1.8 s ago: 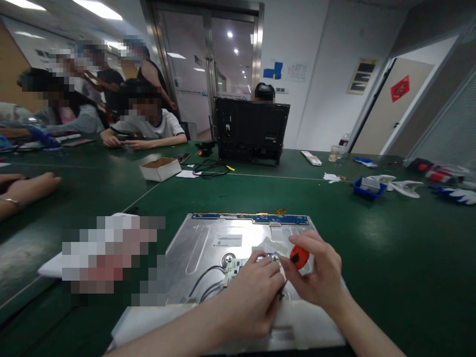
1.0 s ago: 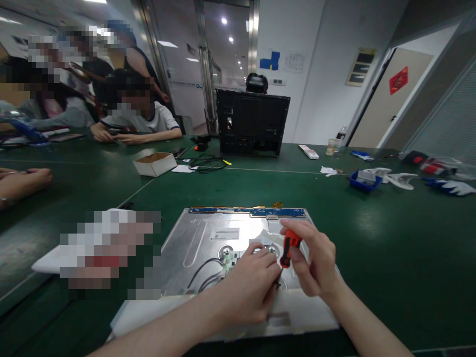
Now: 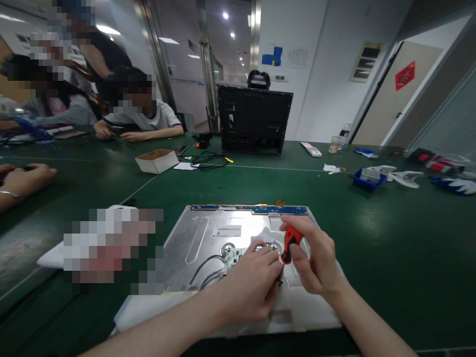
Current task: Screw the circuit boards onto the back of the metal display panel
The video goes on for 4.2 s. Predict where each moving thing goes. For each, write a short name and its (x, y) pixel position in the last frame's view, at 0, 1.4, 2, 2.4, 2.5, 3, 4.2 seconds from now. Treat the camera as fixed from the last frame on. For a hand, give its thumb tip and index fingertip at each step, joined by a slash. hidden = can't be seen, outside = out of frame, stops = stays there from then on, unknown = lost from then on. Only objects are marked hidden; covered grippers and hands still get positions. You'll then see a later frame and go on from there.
right hand: (292, 245)/(279, 224) (279, 244)/(280, 228) (282, 244)/(279, 224) (290, 246)/(284, 226) (287, 248)/(284, 229) (290, 245)/(282, 229) (288, 245)/(292, 229)

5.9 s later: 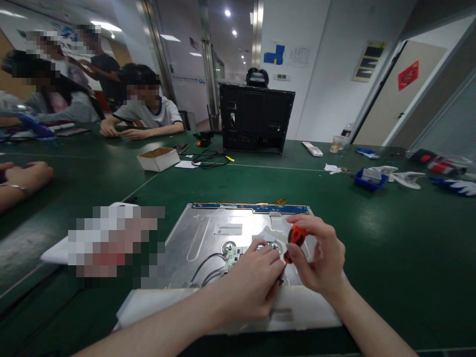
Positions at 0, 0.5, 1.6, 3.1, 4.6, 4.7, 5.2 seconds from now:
right hand: (291, 245)/(296, 226) (299, 240)/(292, 227) (292, 242)/(295, 225) (287, 243)/(291, 230) (290, 238)/(302, 226) (291, 237)/(299, 224) (291, 238)/(307, 227)

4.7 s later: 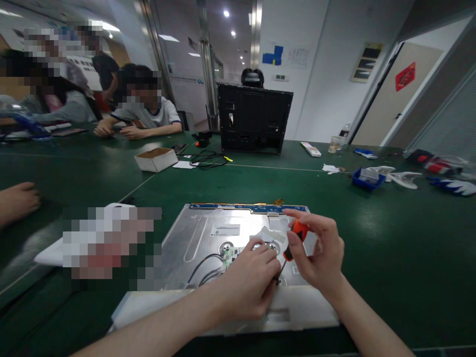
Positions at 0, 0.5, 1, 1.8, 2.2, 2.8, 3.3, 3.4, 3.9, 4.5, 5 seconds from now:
left hand: (275, 284)/(277, 284) (274, 286)/(277, 285) (273, 285)/(276, 284) (275, 286)/(281, 281) (275, 286)/(281, 281) (275, 286)/(279, 282) (275, 286)/(282, 281) (275, 287)/(282, 281) (276, 285)/(284, 279) (276, 284)/(285, 277) (276, 284)/(280, 281)
right hand: (288, 237)/(295, 224) (288, 238)/(303, 227) (294, 234)/(294, 225) (292, 239)/(292, 229) (289, 242)/(297, 226) (290, 238)/(285, 227) (291, 246)/(295, 227) (295, 247)/(294, 228) (285, 240)/(292, 229) (288, 245)/(296, 230) (291, 247)/(292, 228)

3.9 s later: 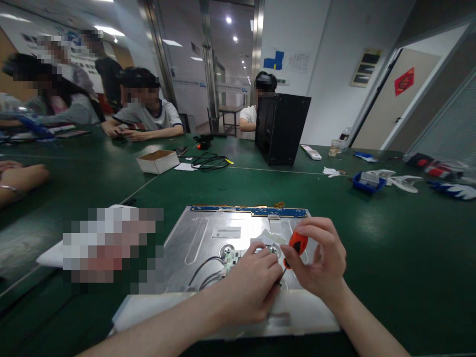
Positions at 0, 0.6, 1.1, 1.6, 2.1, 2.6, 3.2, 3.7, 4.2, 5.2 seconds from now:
right hand: (287, 243)/(294, 232) (290, 248)/(298, 233) (292, 250)/(294, 231) (285, 249)/(290, 233) (284, 251)/(294, 232) (291, 248)/(288, 233) (292, 251)/(289, 234) (283, 254)/(289, 235) (291, 256)/(294, 238) (289, 254)/(291, 236)

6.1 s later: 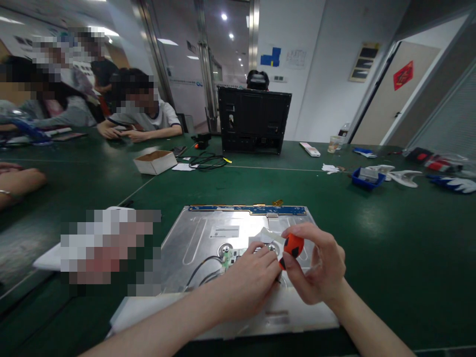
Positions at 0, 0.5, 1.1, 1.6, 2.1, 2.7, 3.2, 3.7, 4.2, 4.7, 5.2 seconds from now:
orange and black screwdriver: (291, 250) (292, 249) (291, 247) (302, 251) (303, 250) (295, 248) (291, 248) (291, 247) (301, 253) (325, 228) (303, 261)
left hand: (276, 282)/(280, 281) (276, 283)/(278, 284) (276, 284)/(281, 283) (277, 284)/(284, 279) (276, 287)/(282, 279) (277, 286)/(282, 282) (276, 286)/(279, 285) (275, 287)/(281, 287) (277, 286)/(283, 283) (270, 263)/(267, 243) (172, 293)/(176, 264)
right hand: (289, 256)/(289, 237) (287, 252)/(285, 235) (284, 249)/(283, 234) (294, 250)/(300, 236) (294, 250)/(299, 236) (289, 249)/(289, 236) (286, 252)/(282, 233) (283, 247)/(281, 233) (293, 252)/(295, 235) (314, 229)/(317, 212) (308, 260)/(300, 257)

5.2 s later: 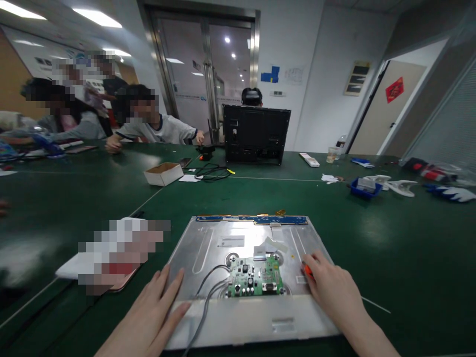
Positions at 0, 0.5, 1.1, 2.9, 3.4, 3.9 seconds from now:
orange and black screwdriver: (307, 270) (328, 266) (355, 252) (376, 227) (370, 229) (394, 241)
metal display panel with circuit boards: (251, 275) (267, 270) (328, 261) (373, 238) (372, 237) (382, 239)
left hand: (183, 301)/(185, 273) (198, 305)/(204, 274) (294, 318)/(281, 274) (368, 278)/(344, 247) (372, 276)/(347, 246) (378, 274)/(355, 243)
right hand: (311, 269)/(304, 266) (322, 261)/(323, 273) (344, 247)/(346, 252) (368, 225)/(369, 231) (367, 227)/(364, 234) (378, 240)/(380, 241)

